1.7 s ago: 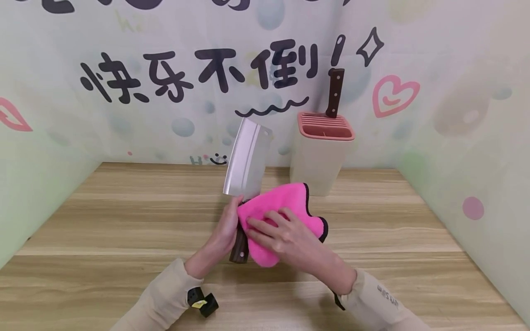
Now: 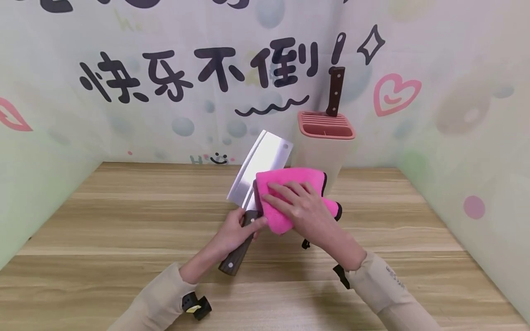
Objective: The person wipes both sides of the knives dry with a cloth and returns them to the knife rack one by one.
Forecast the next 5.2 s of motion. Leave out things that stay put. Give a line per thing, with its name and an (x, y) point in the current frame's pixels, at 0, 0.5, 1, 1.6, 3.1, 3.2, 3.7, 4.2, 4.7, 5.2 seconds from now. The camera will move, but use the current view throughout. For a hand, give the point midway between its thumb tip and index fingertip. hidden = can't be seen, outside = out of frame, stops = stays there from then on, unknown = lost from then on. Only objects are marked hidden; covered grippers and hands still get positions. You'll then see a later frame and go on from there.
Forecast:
steel cleaver with dark wooden handle: (250, 191) (247, 198) (256, 202) (260, 205) (256, 213) (253, 215) (248, 238) (256, 223) (261, 220) (258, 217)
pink cloth with black trim: (293, 194) (288, 200) (300, 188) (313, 182) (298, 190) (295, 192) (281, 199) (293, 192) (309, 186) (324, 187)
left hand: (265, 218) (265, 228) (263, 237) (257, 243) (260, 248) (261, 247) (265, 246) (262, 253) (258, 255) (253, 255)
right hand: (270, 203) (267, 213) (277, 200) (290, 192) (272, 202) (269, 205) (257, 214) (269, 203) (288, 194) (305, 194)

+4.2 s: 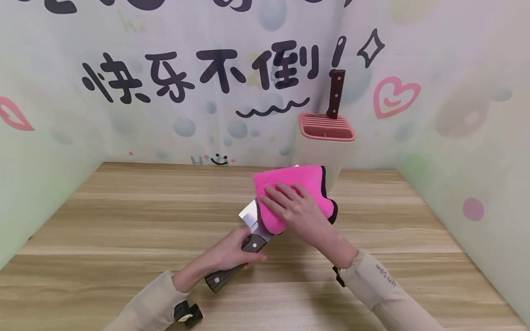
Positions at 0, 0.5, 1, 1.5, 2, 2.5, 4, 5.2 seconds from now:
steel cleaver with dark wooden handle: (257, 223) (262, 220) (259, 218) (251, 213) (253, 211) (254, 212) (265, 212) (271, 186)
pink cloth with black trim: (294, 192) (310, 186) (324, 188) (330, 205) (330, 223) (329, 228) (333, 232) (333, 232)
left hand: (263, 253) (259, 255) (254, 255) (245, 252) (247, 250) (249, 250) (266, 251) (278, 194)
right hand: (270, 204) (288, 194) (306, 195) (317, 205) (314, 223) (310, 233) (259, 227) (272, 196)

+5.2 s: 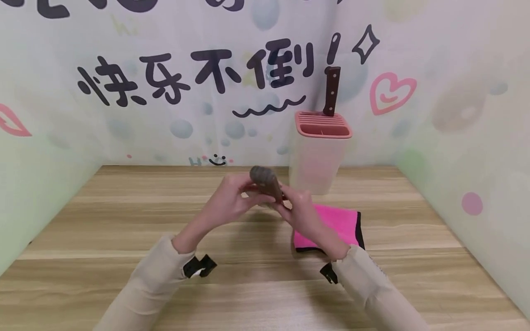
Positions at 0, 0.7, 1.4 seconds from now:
steel cleaver with dark wooden handle: (267, 186) (271, 138) hidden
left hand: (274, 193) (283, 114) unknown
right hand: (269, 195) (333, 132) unknown

